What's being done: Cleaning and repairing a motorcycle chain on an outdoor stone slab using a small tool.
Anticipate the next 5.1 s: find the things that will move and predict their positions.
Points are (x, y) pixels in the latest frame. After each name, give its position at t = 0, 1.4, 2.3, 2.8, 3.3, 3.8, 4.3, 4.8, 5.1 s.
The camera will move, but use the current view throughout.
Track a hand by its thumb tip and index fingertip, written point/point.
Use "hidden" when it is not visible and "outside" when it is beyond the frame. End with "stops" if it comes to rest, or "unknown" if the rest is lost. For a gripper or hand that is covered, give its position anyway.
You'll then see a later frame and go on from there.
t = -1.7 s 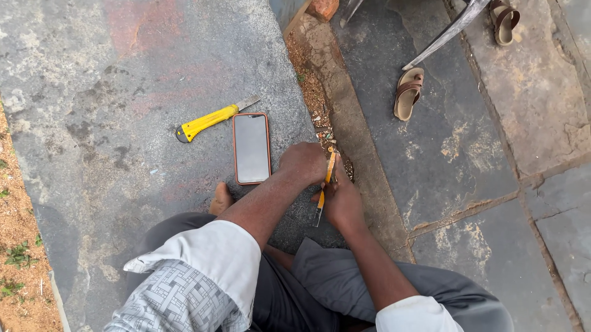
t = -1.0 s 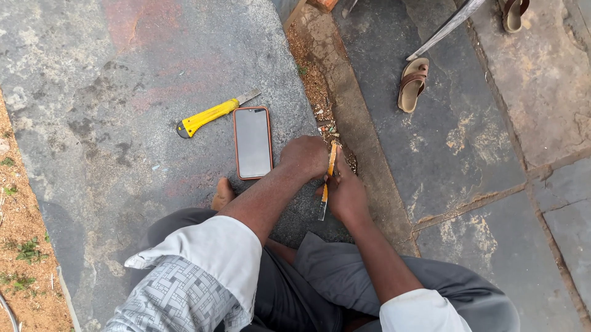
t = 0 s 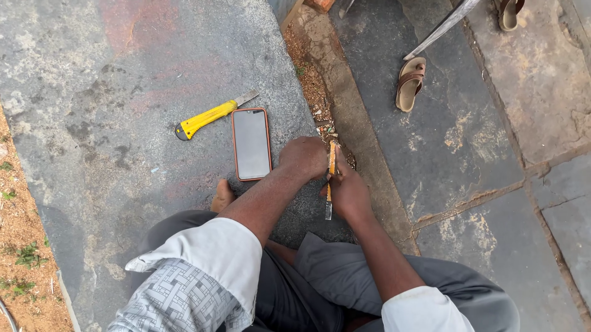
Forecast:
left hand: (315, 173)/(312, 159) (317, 164)/(312, 154) (315, 168)/(312, 159) (311, 176)/(309, 166) (318, 159)/(312, 152) (315, 168)/(311, 157) (320, 158)/(313, 152) (315, 167)/(312, 157) (316, 164)/(312, 157)
right hand: (333, 176)/(333, 150) (328, 183)/(336, 157) (331, 180)/(338, 154) (327, 178)/(335, 152) (328, 184)/(333, 157) (331, 184)/(338, 151) (330, 190)/(335, 161) stops

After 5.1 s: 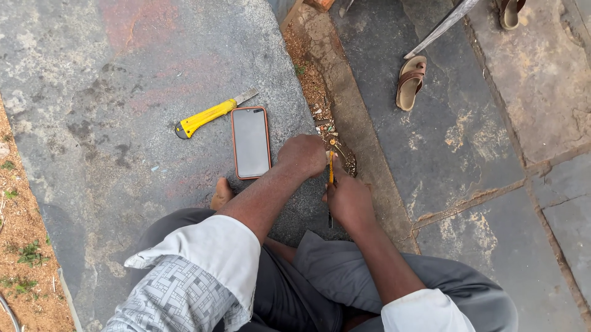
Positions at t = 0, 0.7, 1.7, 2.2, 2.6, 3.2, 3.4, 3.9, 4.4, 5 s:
slim orange-yellow tool with metal blade: (331, 181) (334, 192) (336, 184) (335, 187) (333, 188) (332, 184) (333, 184) (331, 183) (329, 174) (329, 177)
right hand: (328, 187)/(336, 154) (332, 193)/(334, 164) (336, 193)/(335, 163) (337, 195)/(334, 168) (334, 197)/(334, 168) (336, 188)/(333, 160) (331, 192)/(336, 162) (330, 186)/(336, 155) (330, 176)/(333, 145) (328, 181)/(335, 150)

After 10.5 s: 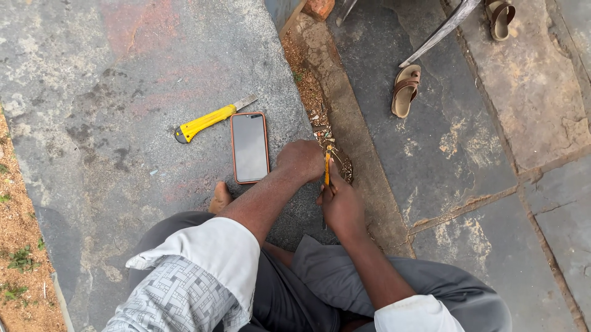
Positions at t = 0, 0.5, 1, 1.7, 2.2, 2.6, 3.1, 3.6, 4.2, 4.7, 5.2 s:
slim orange-yellow tool with metal blade: (327, 181) (330, 168) (328, 172) (329, 176) (329, 168) (329, 168) (331, 165) (334, 169) (329, 168) (331, 180) (328, 162)
left hand: (311, 170)/(307, 163) (312, 172)/(309, 162) (314, 171)/(309, 162) (314, 168)/(309, 160) (313, 170)/(308, 160) (314, 166)/(309, 161) (310, 171)/(307, 161) (309, 170)/(308, 162) (310, 157)/(303, 152) (303, 171)/(301, 168) (305, 168)/(303, 166)
right hand: (328, 185)/(330, 159) (330, 176)/(332, 149) (327, 185)/(329, 160) (329, 184)/(328, 160) (332, 178)/(328, 157) (332, 177)/(329, 157) (336, 172)/(329, 155) (344, 179)/(334, 165) (331, 181)/(332, 155) (330, 193)/(333, 161) (335, 192)/(336, 163)

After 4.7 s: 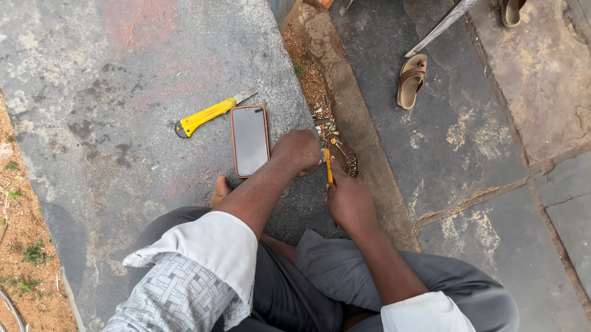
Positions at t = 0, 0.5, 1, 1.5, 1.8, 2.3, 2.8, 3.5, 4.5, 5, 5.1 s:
slim orange-yellow tool with metal blade: (330, 173) (327, 155) (324, 166) (326, 160) (326, 161) (324, 173) (327, 163) (327, 161) (327, 167) (323, 154) (324, 160)
left hand: (302, 165)/(300, 161) (304, 162)/(302, 160) (306, 159)/(304, 159) (309, 161)/(305, 157) (308, 159)/(304, 158) (307, 158)/(304, 156) (311, 160)/(307, 158) (309, 159)/(305, 152) stops

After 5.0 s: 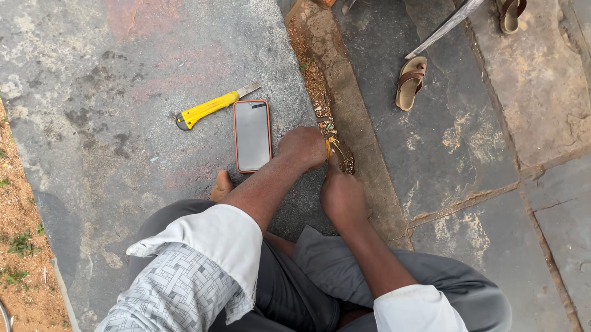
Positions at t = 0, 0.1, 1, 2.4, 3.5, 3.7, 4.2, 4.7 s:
slim orange-yellow tool with metal blade: (328, 152) (328, 159) (331, 154) (329, 150) (332, 151) (330, 153) (329, 165) (332, 157)
right hand: (331, 178)/(336, 153) (332, 178)/(336, 154) (336, 178)/(338, 159) (334, 182)/(337, 153) (336, 180)/(338, 161) (336, 183)/(338, 161) (333, 185)/(334, 170) (335, 182)/(335, 174)

